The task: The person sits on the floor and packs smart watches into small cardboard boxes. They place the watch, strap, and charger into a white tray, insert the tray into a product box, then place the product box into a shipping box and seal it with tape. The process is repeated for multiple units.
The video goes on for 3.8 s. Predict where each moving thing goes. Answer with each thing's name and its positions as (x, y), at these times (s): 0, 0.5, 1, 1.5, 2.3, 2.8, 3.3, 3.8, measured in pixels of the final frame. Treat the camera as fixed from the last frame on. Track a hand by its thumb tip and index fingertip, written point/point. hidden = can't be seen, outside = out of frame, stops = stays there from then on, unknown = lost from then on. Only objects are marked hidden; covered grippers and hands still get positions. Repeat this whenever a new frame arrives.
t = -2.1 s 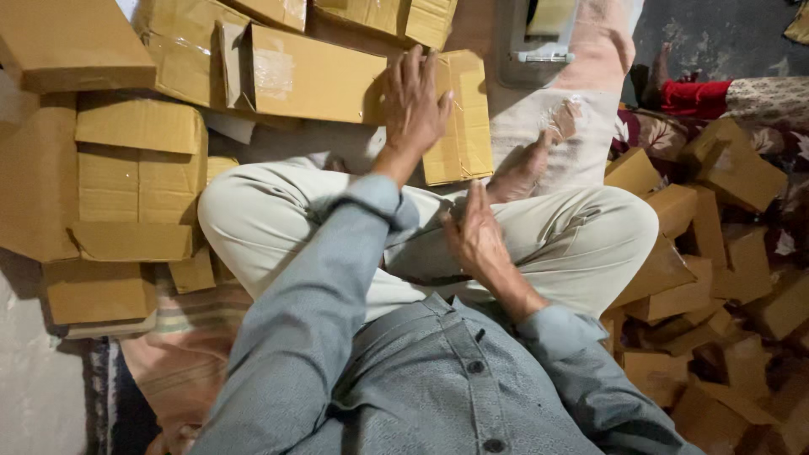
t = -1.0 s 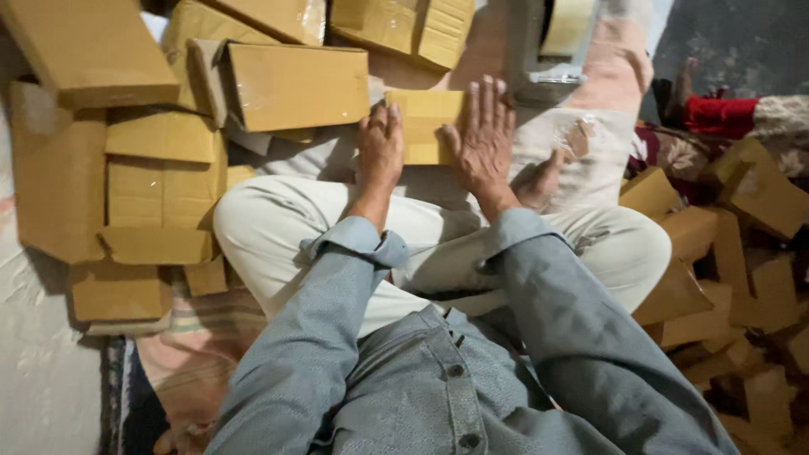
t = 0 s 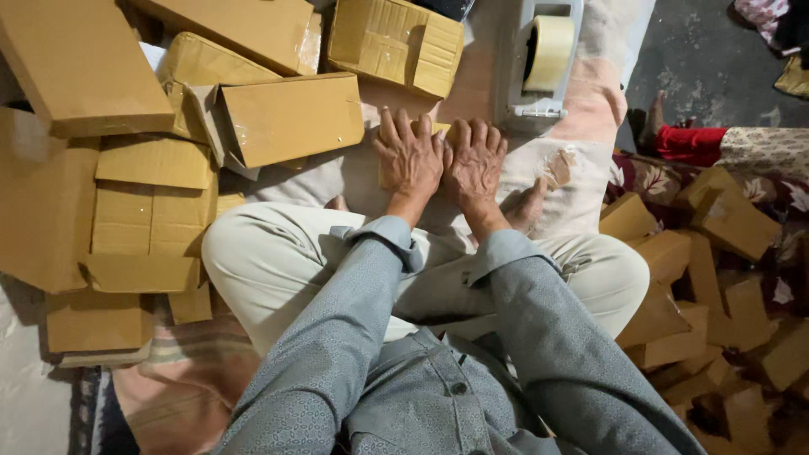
small taped cardboard box: (440, 154) (438, 155) (434, 149) (456, 159) (430, 143) (432, 151) (439, 177) (675, 266)
left hand: (442, 131)/(423, 113) (431, 133)/(409, 101) (421, 146)/(362, 126) (418, 164)/(386, 173) (429, 138)/(368, 101) (419, 123)/(374, 106) (409, 141)/(376, 130) (351, 145)/(359, 152)
right hand: (445, 144)/(459, 124) (452, 135)/(477, 123) (460, 145)/(496, 141) (472, 167)/(471, 162) (439, 144)/(504, 132) (467, 134)/(490, 143) (490, 171)/(494, 164) (744, 325)/(716, 283)

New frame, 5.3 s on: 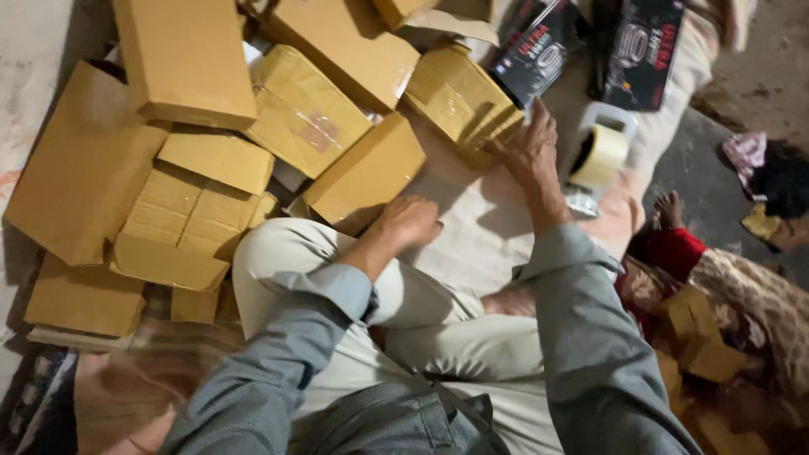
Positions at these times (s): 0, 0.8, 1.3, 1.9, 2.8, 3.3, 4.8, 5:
small cardboard shipping box with flaps: (463, 105) (495, 207) (489, 252) (439, 311) (422, 329) (442, 317) (483, 219) (488, 218)
left hand: (435, 226)/(425, 221) (463, 203)/(473, 196) (468, 281)/(481, 259) (451, 389)/(427, 362) (437, 412)/(442, 380) (450, 389)/(452, 367) (456, 270)/(455, 230) (458, 270)/(461, 243)
right hand: (485, 147)/(535, 101) (523, 242)/(462, 235) (567, 264)/(515, 246) (460, 332)/(484, 301) (454, 333)/(459, 278) (458, 320)/(471, 249) (529, 250)/(527, 231) (518, 244)/(539, 223)

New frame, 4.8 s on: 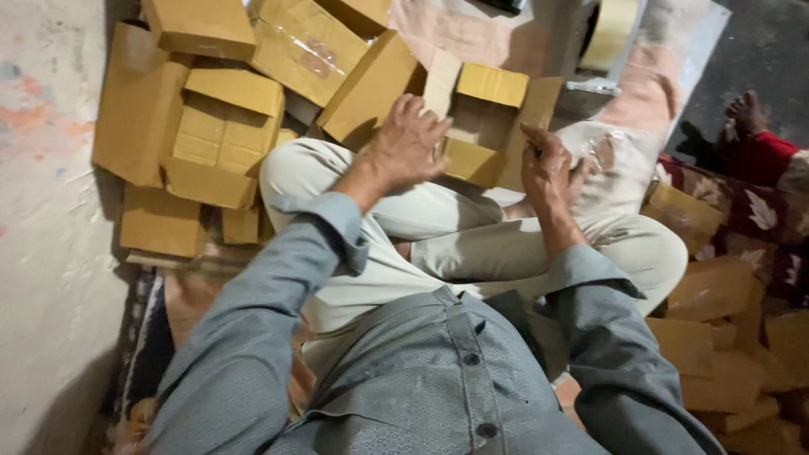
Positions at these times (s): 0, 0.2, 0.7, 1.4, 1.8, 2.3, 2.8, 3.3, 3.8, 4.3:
small cardboard shipping box with flaps: (484, 126) (492, 125) (482, 130) (488, 125) (481, 139) (487, 137) (485, 127) (69, 76) (78, 110) (78, 110)
left hand: (447, 165)/(442, 125) (454, 170)/(454, 142) (463, 159)/(435, 172) (471, 74)/(481, 24) (414, 91)/(403, 68) (353, 40)/outside (446, 137)/(427, 128) outside unknown
right hand: (532, 147)/(529, 128) (518, 141)/(540, 116) (466, 190)/(496, 124) (464, 196)/(481, 141) (456, 197)/(474, 143) (454, 192)/(477, 150) (486, 154)/(490, 128) (524, 133)/(527, 122) (502, 138)/(503, 131) (504, 118)/(509, 109)

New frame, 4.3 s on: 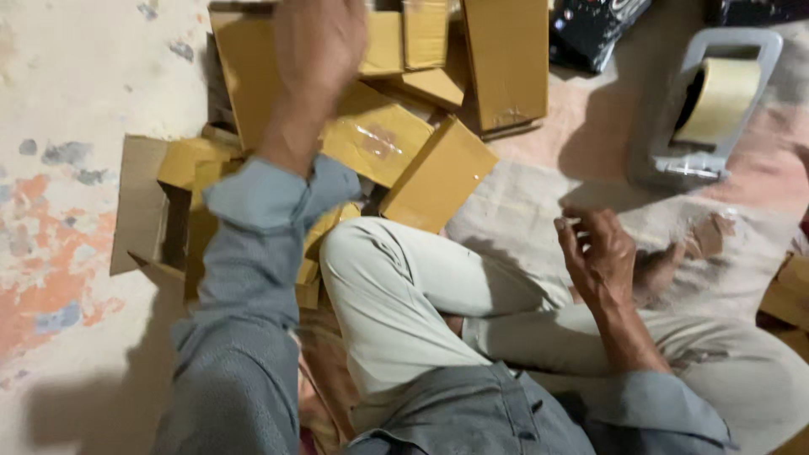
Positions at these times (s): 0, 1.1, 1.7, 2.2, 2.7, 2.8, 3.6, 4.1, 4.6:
small cardboard shipping box with flaps: (386, 38) (540, 239) (552, 235) (559, 225) (564, 236) (561, 233) stops
flat yellow taped cardboard box: (377, 136) (377, 136) (377, 136) (377, 136) (381, 142) (373, 138) (303, 243) (324, 259) (324, 259)
white foam sheet: hidden hidden hidden hidden hidden hidden (369, 145) (387, 133) (361, 128)
left hand: outside/(341, 9) (528, 292)/(500, 283) (533, 218)/(557, 176) (546, 174)/(561, 133) (383, 155)/(409, 97) (362, 161)/(389, 99) (256, 223)/(249, 213) (378, 158)/(354, 135) (336, 148)/(323, 132)
right hand: (562, 224)/(569, 212) (587, 252)/(592, 222) (523, 295)/(567, 236) (524, 307)/(562, 237) (522, 303)/(562, 225) (521, 303)/(559, 226) (517, 300)/(555, 226) (518, 302)/(555, 235) (520, 304)/(556, 233)

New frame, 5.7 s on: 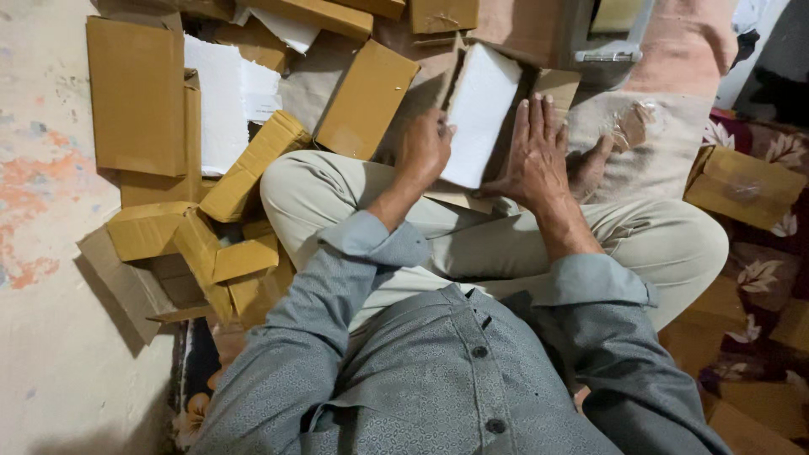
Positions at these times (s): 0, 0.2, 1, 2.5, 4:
smooth brown carton with open end: (367, 100) (367, 100) (367, 100) (367, 100) (325, 89)
long brown cardboard carton: (444, 15) (444, 15) (444, 15) outside outside
white foam sheet: (479, 115) (480, 121) (496, 105) (490, 102) (490, 102)
left hand: (454, 126)/(444, 116) (456, 131)/(448, 124) (471, 164)/(499, 126) outside (367, 113)/(348, 50)
right hand: (482, 192)/(531, 106) (490, 192)/(531, 110) (503, 179)/(508, 134) (506, 147)/(517, 115) (497, 145)/(511, 117)

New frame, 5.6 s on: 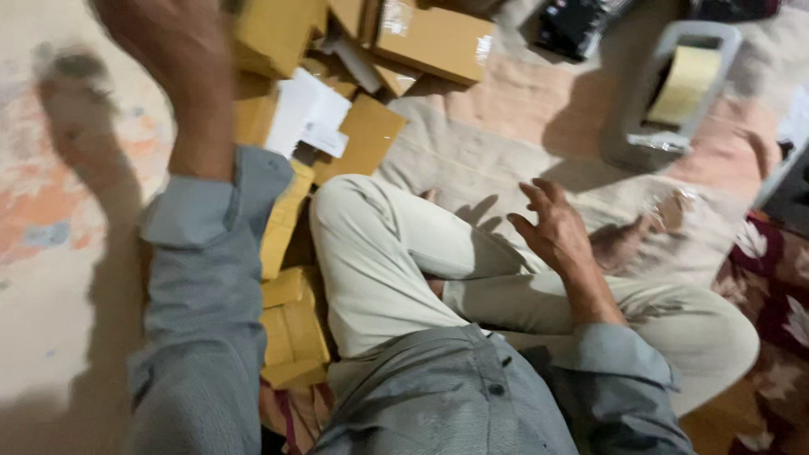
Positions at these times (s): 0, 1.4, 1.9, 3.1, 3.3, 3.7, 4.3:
small cardboard shipping box with flaps: (272, 32) (288, 105) stops
black smart watch box lid: hidden (512, 193) (519, 191) (509, 195) (509, 194) (496, 189) (463, 132)
white tray with smart watch: hidden hidden hidden (523, 196) (541, 201) (543, 196) (545, 167)
left hand: outside (505, 199)/(496, 199) (488, 198)/(497, 199) (514, 208)/(500, 209) (516, 207)/(502, 212) (493, 192)/(485, 194) (452, 191)/(433, 139)
right hand: (511, 221)/(522, 185) (532, 221)/(545, 194) (552, 201)/(539, 206) (526, 214)/(527, 221) (561, 208)/(566, 216) (562, 217)/(564, 219) (515, 213)/(556, 188)

